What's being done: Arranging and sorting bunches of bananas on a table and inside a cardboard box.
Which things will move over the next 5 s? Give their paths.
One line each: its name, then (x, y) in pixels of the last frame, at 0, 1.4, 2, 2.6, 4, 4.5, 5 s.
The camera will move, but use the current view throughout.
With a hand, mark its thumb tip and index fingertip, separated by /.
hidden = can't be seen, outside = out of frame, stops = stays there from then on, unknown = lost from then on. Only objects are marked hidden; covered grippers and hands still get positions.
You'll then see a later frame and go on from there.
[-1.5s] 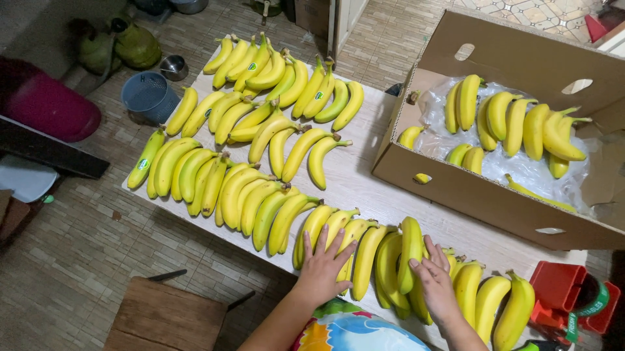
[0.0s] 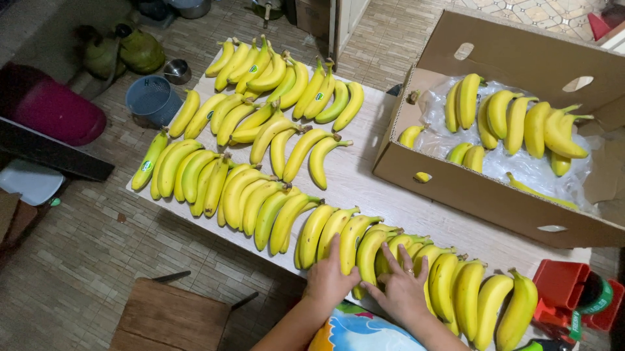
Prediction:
yellow banana with green stem: (311, 234) (312, 223) (312, 225) (287, 214) (294, 209) (282, 208) (289, 220)
left hand: (357, 268)/(336, 235) (312, 241)/(297, 222) (314, 247)/(300, 224) (274, 227)/(272, 219) (295, 230)/(281, 214) (289, 226)/(276, 221) (294, 240)/(276, 223)
right hand: (362, 285)/(381, 294) (364, 287)/(381, 298) (362, 288)/(379, 297) (392, 272)/(395, 271) (397, 275)/(399, 273) (407, 271)/(410, 273) (458, 136)/(458, 133)

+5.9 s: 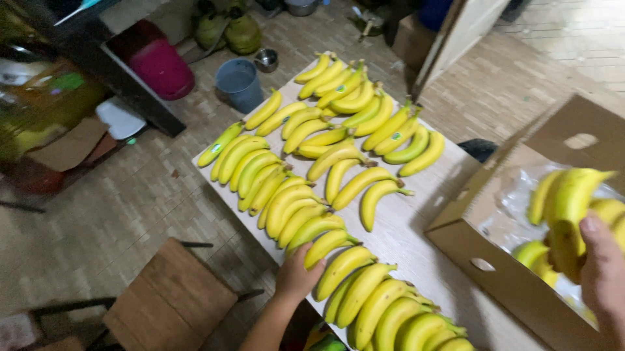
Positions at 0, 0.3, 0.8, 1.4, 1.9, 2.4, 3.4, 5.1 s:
yellow banana with dark spots: (569, 214) (450, 297) (373, 291) (352, 279) (343, 276) (345, 271) (369, 274) hidden
yellow banana with green stem: (325, 246) (325, 243) (323, 244) (302, 229) (289, 232) (282, 231) (328, 236) (321, 245)
left hand: (322, 260)/(312, 244) (319, 254)/(317, 241) (323, 257)/(318, 248) (300, 242)/(298, 225) (287, 243)/(287, 226) (281, 242)/(283, 225) (327, 251)/(319, 239) (292, 268)/(286, 253)
right hand: (586, 221)/(559, 222) (462, 304)/(448, 282) (377, 292)/(387, 286) (354, 284)/(365, 279) (361, 271)/(342, 258) (358, 275)/(335, 253) (374, 285)/(378, 258) unknown

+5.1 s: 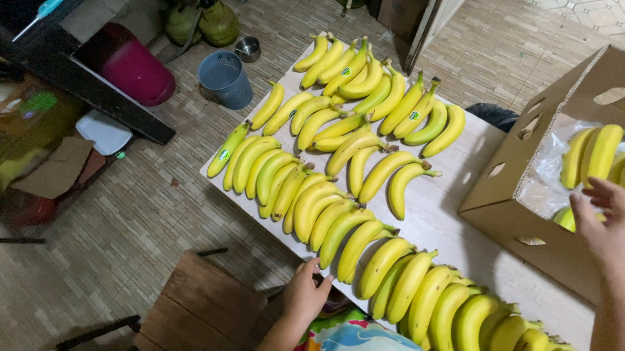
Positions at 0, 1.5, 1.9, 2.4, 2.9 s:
curved yellow banana: (307, 207) (307, 207) (307, 207) (309, 204) (306, 193)
left hand: (330, 276)/(320, 260) (333, 251)/(331, 246) (337, 257)/(328, 255) (304, 234)/(295, 227) (302, 222)/(302, 214)

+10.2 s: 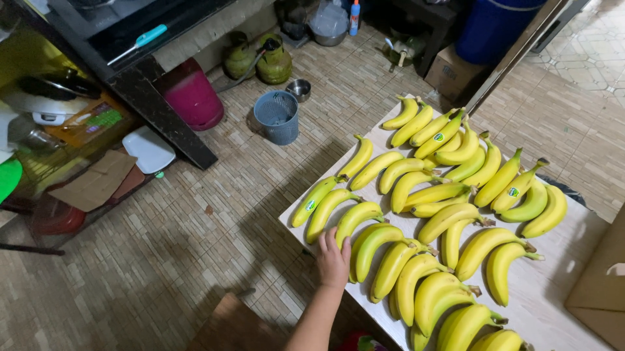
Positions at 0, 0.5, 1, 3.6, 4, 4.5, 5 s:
small yellow banana: (357, 159) (357, 159) (357, 159) (365, 143) (347, 145) (356, 127) (384, 158)
plump yellow banana: hidden hidden hidden (473, 272) (408, 158) (406, 155) (473, 209)
left hand: (349, 239)/(336, 229) (347, 238)/(335, 228) (341, 245)/(329, 232) (368, 158)/(365, 137) (352, 146)/(339, 130) (357, 126)/(348, 114) (388, 161)/(379, 140)

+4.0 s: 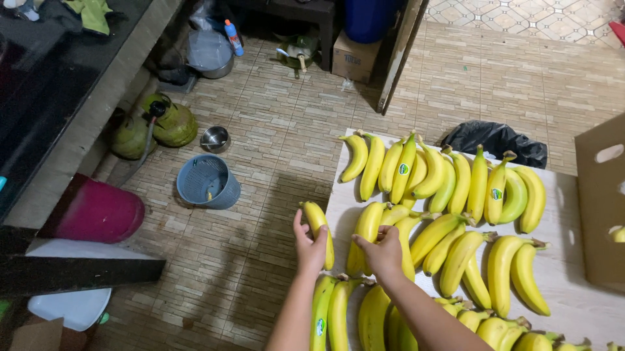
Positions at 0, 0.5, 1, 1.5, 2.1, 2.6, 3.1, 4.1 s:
small yellow banana: (319, 232) (325, 220) (367, 230) (374, 219) (368, 218) (358, 234) (365, 226) outside
plump yellow banana: (393, 220) (389, 219) (496, 266) outside outside outside outside outside
left hand: (324, 228)/(299, 212) (325, 217)/(303, 199) (371, 229)/(347, 204) (376, 238)/(359, 202) (380, 231)/(347, 205) (353, 215)/(338, 216) (368, 228)/(355, 223) outside/(581, 343)
right hand: (355, 236)/(376, 233) (365, 225)/(381, 224) (482, 287)/(482, 272) outside outside outside outside outside

